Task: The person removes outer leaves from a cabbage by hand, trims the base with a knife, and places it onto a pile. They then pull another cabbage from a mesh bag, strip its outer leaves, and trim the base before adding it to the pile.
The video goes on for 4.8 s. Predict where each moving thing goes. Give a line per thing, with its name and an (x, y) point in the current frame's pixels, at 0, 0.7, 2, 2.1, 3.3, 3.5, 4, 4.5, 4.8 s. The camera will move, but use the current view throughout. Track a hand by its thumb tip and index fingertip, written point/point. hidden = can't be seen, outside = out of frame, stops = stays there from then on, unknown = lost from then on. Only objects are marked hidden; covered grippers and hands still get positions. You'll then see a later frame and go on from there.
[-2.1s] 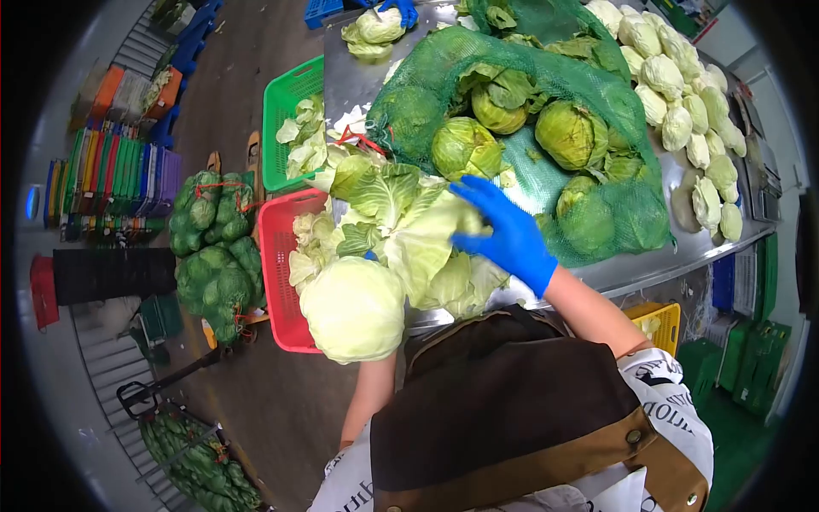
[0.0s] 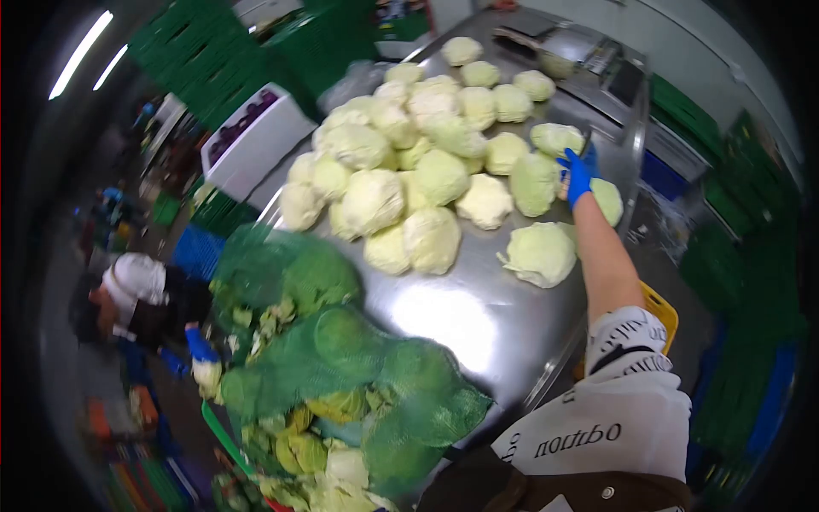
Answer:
pale round cabbage: (557, 138) (546, 125) hidden hidden hidden hidden hidden hidden hidden
pale green flattened cabbage: (302, 452) (302, 452) (302, 452) (302, 452) (302, 452) (302, 452) (304, 455) (354, 482) outside
knife with wooden handle: (586, 147) (658, 217) (543, 228) (531, 229) hidden hidden (273, 450) (316, 461) (309, 502)
heap of loose cabbage leaves: (339, 489) (339, 489) (339, 489) (339, 489) outside outside outside stops
left hand: outside/(384, 510) (425, 497)/(422, 492) (516, 485)/(503, 483) (498, 502)/(479, 501) outside outside outside/(307, 511) (314, 499)/(327, 488) outside
right hand: (565, 151)/(568, 149) (646, 230)/(644, 218) (562, 162)/(559, 158) (541, 255)/(528, 246) outside outside (285, 452)/(272, 448) (332, 475)/(323, 468) outside/(311, 507)

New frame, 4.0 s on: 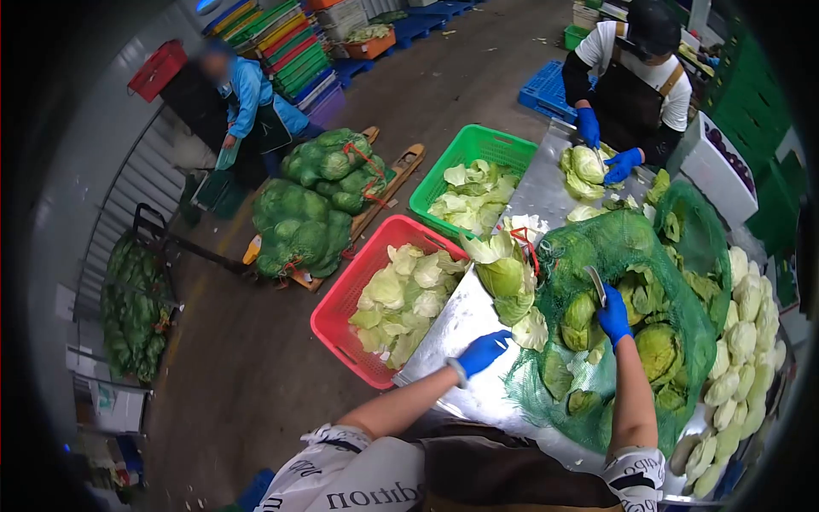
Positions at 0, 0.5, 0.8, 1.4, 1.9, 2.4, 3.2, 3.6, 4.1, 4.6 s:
pale green flattened cabbage: (582, 320) (561, 381) (515, 380) (458, 365) (465, 364) (456, 349) (452, 332) (460, 362) (468, 362) (473, 370)
knife with wooden handle: (598, 289) (596, 345) (575, 358) (484, 374) (487, 367) (483, 350) (490, 346) (527, 356) (529, 342) (530, 328)
left hand: (503, 347)/(507, 331) (552, 351)/(552, 355) (516, 379)/(516, 347) (473, 374)/(449, 335) (486, 375)/(465, 333) (469, 335)/(448, 315) (461, 333)/(434, 301) (442, 367)/(439, 336) (469, 356)/(453, 333) (468, 372)/(463, 336)
right hand: (604, 307)/(600, 288) (586, 366)/(586, 351) (557, 376)/(559, 358) (484, 396)/(487, 381) (493, 388)/(495, 383) (489, 369)/(490, 364) (489, 364)/(490, 359) (519, 372)/(521, 370) (494, 357)/(496, 347) (526, 344)/(534, 337)

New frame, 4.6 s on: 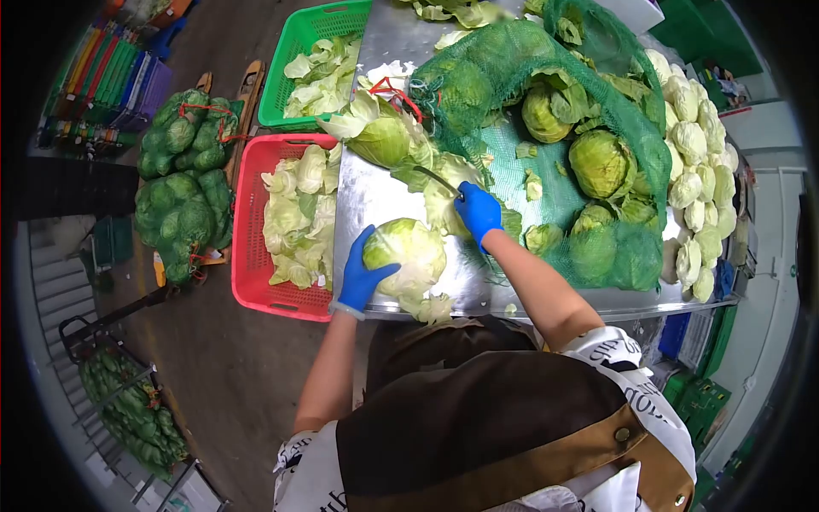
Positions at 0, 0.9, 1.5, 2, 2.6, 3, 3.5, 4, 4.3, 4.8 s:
pale green flattened cabbage: (404, 257) (403, 277) (379, 251) (379, 250) (381, 247) (382, 257) (399, 271) (429, 234) (409, 252) (389, 248)
knife with wooden handle: (443, 183) (425, 243) (426, 262) (421, 245) (459, 211) (461, 194) (461, 180) (493, 180) (449, 198) (426, 258)
heap of loose cabbage leaves: (448, 192) (447, 195) (447, 195) (447, 195) (447, 195) (437, 201) (427, 205) stops
left hand: (397, 266)/(371, 228) (392, 277)/(377, 252) (369, 247)/(349, 243) (370, 244)/(348, 245) (371, 251)/(350, 244) (352, 275)/(345, 249) (364, 286)/(355, 244) (333, 277)/(350, 249) (390, 265)/(377, 227) (390, 252)/(370, 243)
right hand: (447, 203)/(453, 191) (425, 267)/(435, 248) (431, 274)/(429, 255) (444, 267)/(439, 251) (462, 228)/(464, 226) (447, 215)/(452, 198) (452, 194)/(459, 185) (480, 229)/(464, 209) (441, 227)/(443, 207) (437, 277)/(440, 274)

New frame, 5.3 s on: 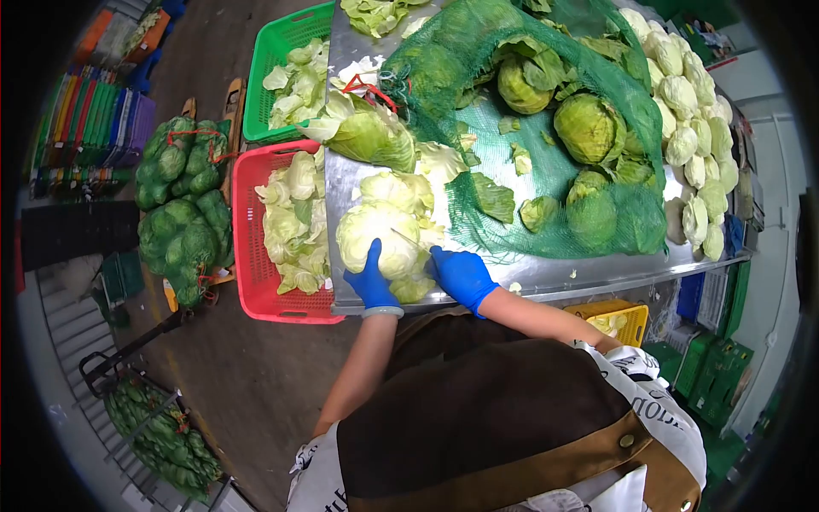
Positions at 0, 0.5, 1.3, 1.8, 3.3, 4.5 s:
pale green flattened cabbage: (379, 239) (380, 243) (378, 243) (350, 254) (444, 258) (445, 247)
knife with wooden handle: (416, 244) (478, 216) (465, 196) (470, 193) (498, 242) (490, 244)
heap of loose cabbage leaves: (399, 193) (399, 193) (440, 196) (550, 193) stops
left hand: (378, 243)/(360, 240) (380, 247)/(360, 244) (354, 281)/(338, 239) (313, 270)/(344, 226) (438, 262)/(419, 242) (444, 243)/(420, 231)
right hand: (432, 264)/(437, 259) (467, 234)/(471, 235) (435, 218)/(439, 181) (446, 226)/(447, 193) (512, 257)/(505, 243) (502, 264)/(500, 261)

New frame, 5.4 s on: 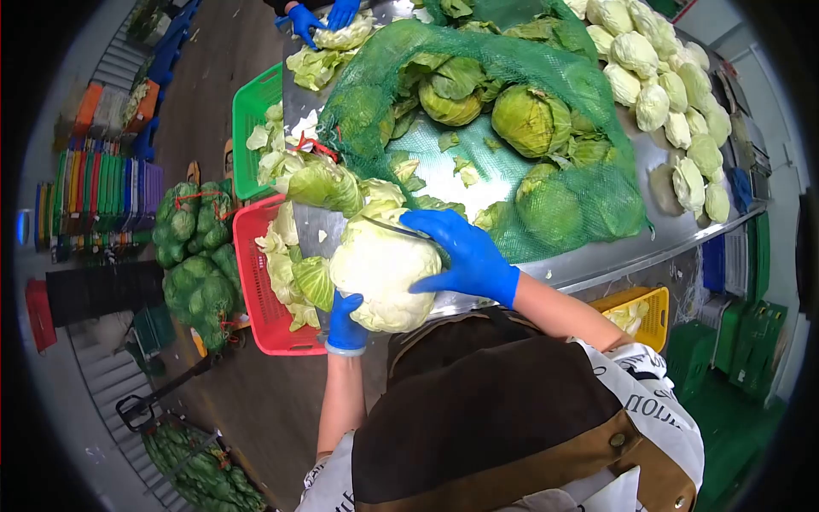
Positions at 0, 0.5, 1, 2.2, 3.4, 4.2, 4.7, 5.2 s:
pale green flattened cabbage: (385, 273) (370, 267) (373, 257) (363, 273) (705, 156) stops
green leafy cabbage: (357, 120) (357, 120) (357, 120) (357, 120) (357, 120) (357, 120) (357, 120) (382, 175)
knife with wooden handle: (403, 232) (427, 222) (417, 222) (496, 208) (687, 184) (458, 141) (358, 90) (448, 183)
heap of loose cabbage leaves: (380, 202) (380, 202) (380, 202) (380, 202) (399, 243) (287, 246) stops
left hand: (360, 302)/(355, 262) (349, 305)/(334, 262) (359, 298)/(326, 257) (373, 268)/(401, 230) (465, 276)/(462, 252) (372, 198)/(375, 184) (342, 159)/(334, 160) (352, 165)/(352, 160)
right hand: (418, 262)/(417, 224) (419, 253)/(425, 223) (422, 256)/(423, 227) (472, 228)/(484, 195) (707, 172)/(698, 171) (445, 172)/(438, 152) (365, 110)/(371, 109) (431, 198)/(425, 166)

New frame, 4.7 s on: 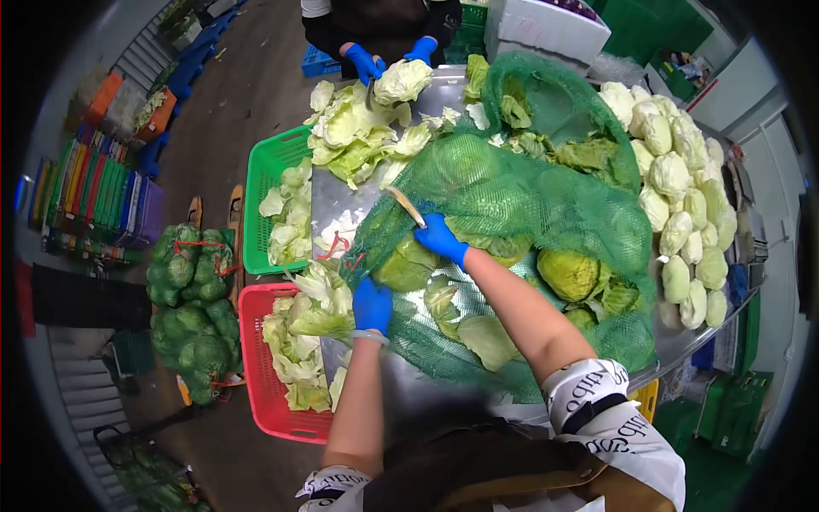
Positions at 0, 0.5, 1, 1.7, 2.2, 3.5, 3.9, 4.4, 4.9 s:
green leafy cabbage: (406, 260) (435, 327) (419, 419) (383, 433) (379, 428) (342, 421) (368, 428) (370, 413) (363, 413)
knife with wooden handle: (408, 207) (500, 341) (476, 389) (431, 426) (413, 407) (394, 421) (424, 375) (382, 376) hidden
green mesh bag of cabbages: (505, 262) (523, 270) stops
left hand: (384, 287)/(374, 283) (403, 309)/(398, 294) (425, 445)/(367, 391) (405, 439)/(355, 412) (406, 433)/(355, 410) (343, 425)/(310, 422) (359, 434)/(335, 410) (370, 422)/(343, 408) (368, 417)/(332, 395)
right hand: (414, 235)/(419, 232) (481, 355)/(478, 320) (468, 408)/(463, 371) (439, 438)/(432, 422) (425, 425)/(420, 418) (368, 415)/(377, 416) (407, 359)/(404, 363) (394, 387)/(384, 373) (356, 390)/(339, 379)

